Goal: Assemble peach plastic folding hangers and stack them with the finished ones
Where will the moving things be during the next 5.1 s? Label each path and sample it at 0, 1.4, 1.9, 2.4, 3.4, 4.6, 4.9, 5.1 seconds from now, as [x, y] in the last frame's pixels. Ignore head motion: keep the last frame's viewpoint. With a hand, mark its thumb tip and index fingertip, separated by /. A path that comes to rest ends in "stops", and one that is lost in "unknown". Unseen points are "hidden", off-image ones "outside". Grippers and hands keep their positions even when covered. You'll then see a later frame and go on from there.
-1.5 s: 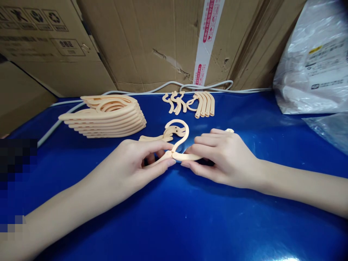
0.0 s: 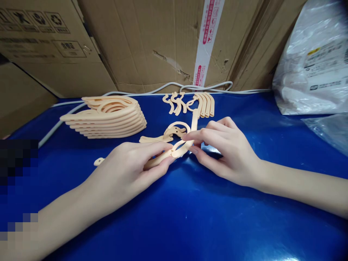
peach folding hanger body with hook: [178, 149] [199, 135] [198, 135] [198, 135] [196, 136] [202, 133] [203, 133] [200, 136]
peach notched hanger extension piece: [159, 138] [159, 138] [159, 138] [166, 136] [164, 141] [160, 141] [164, 155] [164, 146]
left hand: [173, 159]/[175, 159] [172, 163]/[179, 155] [178, 165]/[180, 133] [174, 157]/[172, 139] [164, 147]/[168, 140] [155, 147]/[164, 144] [175, 158]/[165, 158] [168, 149]/[160, 163]
right hand: [192, 146]/[185, 143] [208, 132]/[199, 129] [208, 128]/[196, 122] [203, 126]/[195, 125] [186, 154]/[186, 143] [191, 158]/[184, 147] [189, 156]/[185, 151] [189, 158]/[185, 151]

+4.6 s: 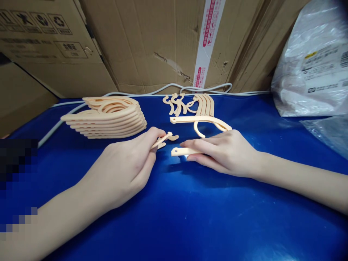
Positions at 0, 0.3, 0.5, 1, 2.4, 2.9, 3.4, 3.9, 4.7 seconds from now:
peach folding hanger body with hook: [202, 134] [203, 134] [200, 137] [201, 135] [203, 136] [201, 136] [199, 139] [198, 140] [197, 143]
peach notched hanger extension piece: [161, 141] [164, 155] [165, 146] [168, 152] [166, 154] [162, 158] [161, 164] [161, 165] [162, 167]
left hand: [156, 147]/[164, 144] [176, 158]/[166, 159] [168, 149]/[160, 163] [168, 151]/[167, 170] [170, 155]/[163, 169] [174, 161]/[166, 169] [176, 166]/[156, 164] [175, 167]/[156, 164] [170, 163]/[154, 166]
right hand: [191, 158]/[184, 148] [189, 157]/[185, 152] [189, 159]/[185, 151] [191, 160]/[183, 150] [189, 161]/[184, 150] [189, 161]/[179, 150] [188, 163]/[179, 154] [187, 164]/[178, 154] [188, 165]/[180, 162]

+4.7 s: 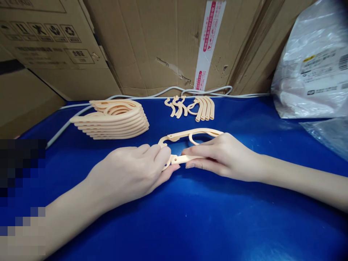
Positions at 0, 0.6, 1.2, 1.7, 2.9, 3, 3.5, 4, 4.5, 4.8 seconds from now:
peach notched hanger extension piece: [164, 165] [165, 166] [165, 167] [164, 167] [164, 167] [163, 167] [156, 160] [155, 161] [148, 160] [158, 139]
left hand: [172, 162]/[157, 165] [171, 163]/[158, 169] [173, 162]/[156, 174] [171, 163]/[156, 174] [168, 160]/[157, 172] [168, 160]/[157, 173] [162, 153]/[151, 164] [162, 153]/[153, 161] [162, 168]/[157, 177] [162, 160]/[166, 163]
right hand: [188, 164]/[181, 162] [190, 165]/[180, 159] [190, 166]/[182, 157] [189, 167]/[180, 158] [189, 163]/[184, 155] [190, 163]/[183, 153] [200, 139]/[191, 137] [200, 130]/[193, 134] stops

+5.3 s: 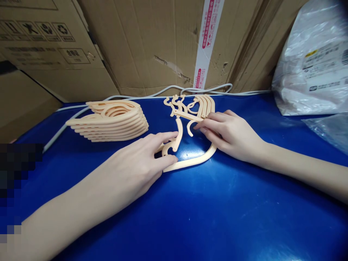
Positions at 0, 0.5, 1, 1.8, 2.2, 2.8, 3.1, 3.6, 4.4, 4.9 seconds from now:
peach folding hanger body with hook: [197, 138] [198, 138] [199, 136] [201, 136] [203, 136] [202, 136] [198, 139] [189, 153] [186, 163] [187, 167]
peach notched hanger extension piece: [174, 143] [176, 147] [179, 149] [183, 153] [187, 158] [189, 161] [189, 163] hidden hidden hidden
left hand: [162, 160]/[172, 164] [162, 160]/[176, 158] [175, 171]/[175, 160] [174, 168]/[179, 163] [173, 169]/[180, 170] [172, 170]/[181, 171] [169, 170]/[185, 166] [170, 162]/[178, 161] [174, 173]/[185, 172] [177, 183]/[187, 180]
right hand: [203, 130]/[196, 130] [204, 129]/[196, 130] [203, 127]/[198, 131] [203, 128]/[197, 128] [202, 128]/[197, 124] [202, 130]/[198, 117] [202, 133]/[197, 119] [202, 147]/[192, 138] [199, 155]/[188, 147] [196, 157]/[187, 152]

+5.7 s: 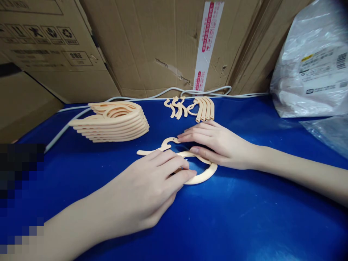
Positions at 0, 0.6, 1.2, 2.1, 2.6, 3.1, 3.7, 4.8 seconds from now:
peach folding hanger body with hook: [190, 167] [188, 181] [165, 173] [164, 160] [171, 156] [166, 151] [163, 151] [170, 150]
peach notched hanger extension piece: [164, 144] [182, 139] [191, 144] [204, 159] [210, 145] [203, 137] [200, 145] [209, 144]
left hand: [178, 182]/[194, 180] [172, 165]/[172, 170] [161, 157]/[160, 160] [149, 153]/[160, 152] [184, 171]/[185, 155] [179, 165]/[179, 163] [176, 160]/[176, 162] [190, 154]/[189, 154]
right hand: [190, 151]/[178, 144] [197, 147]/[189, 148] [196, 157]/[190, 158] [202, 171]/[200, 167] [207, 155]/[211, 154] [200, 139]/[206, 146] [197, 144]/[203, 158] [199, 148]/[197, 151]

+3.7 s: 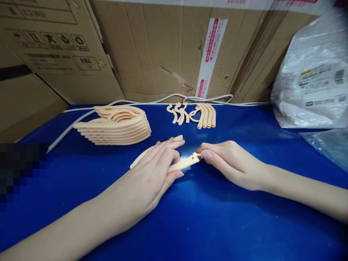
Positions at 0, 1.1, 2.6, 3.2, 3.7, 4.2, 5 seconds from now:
peach folding hanger body with hook: [166, 158] [172, 157] [173, 154] [171, 157] [176, 157] stops
peach notched hanger extension piece: [202, 155] [210, 153] [210, 154] [211, 154] [211, 152] [209, 153] [213, 157]
left hand: [178, 168]/[178, 170] [192, 163]/[190, 162] [190, 165]/[186, 167] [194, 170]/[185, 148] [192, 167]/[189, 165] [190, 165]/[193, 158] [191, 166]/[193, 158]
right hand: [200, 153]/[204, 167] [200, 157]/[199, 159] [201, 160]/[199, 160] [203, 162]/[201, 161] [202, 159]/[199, 159] stops

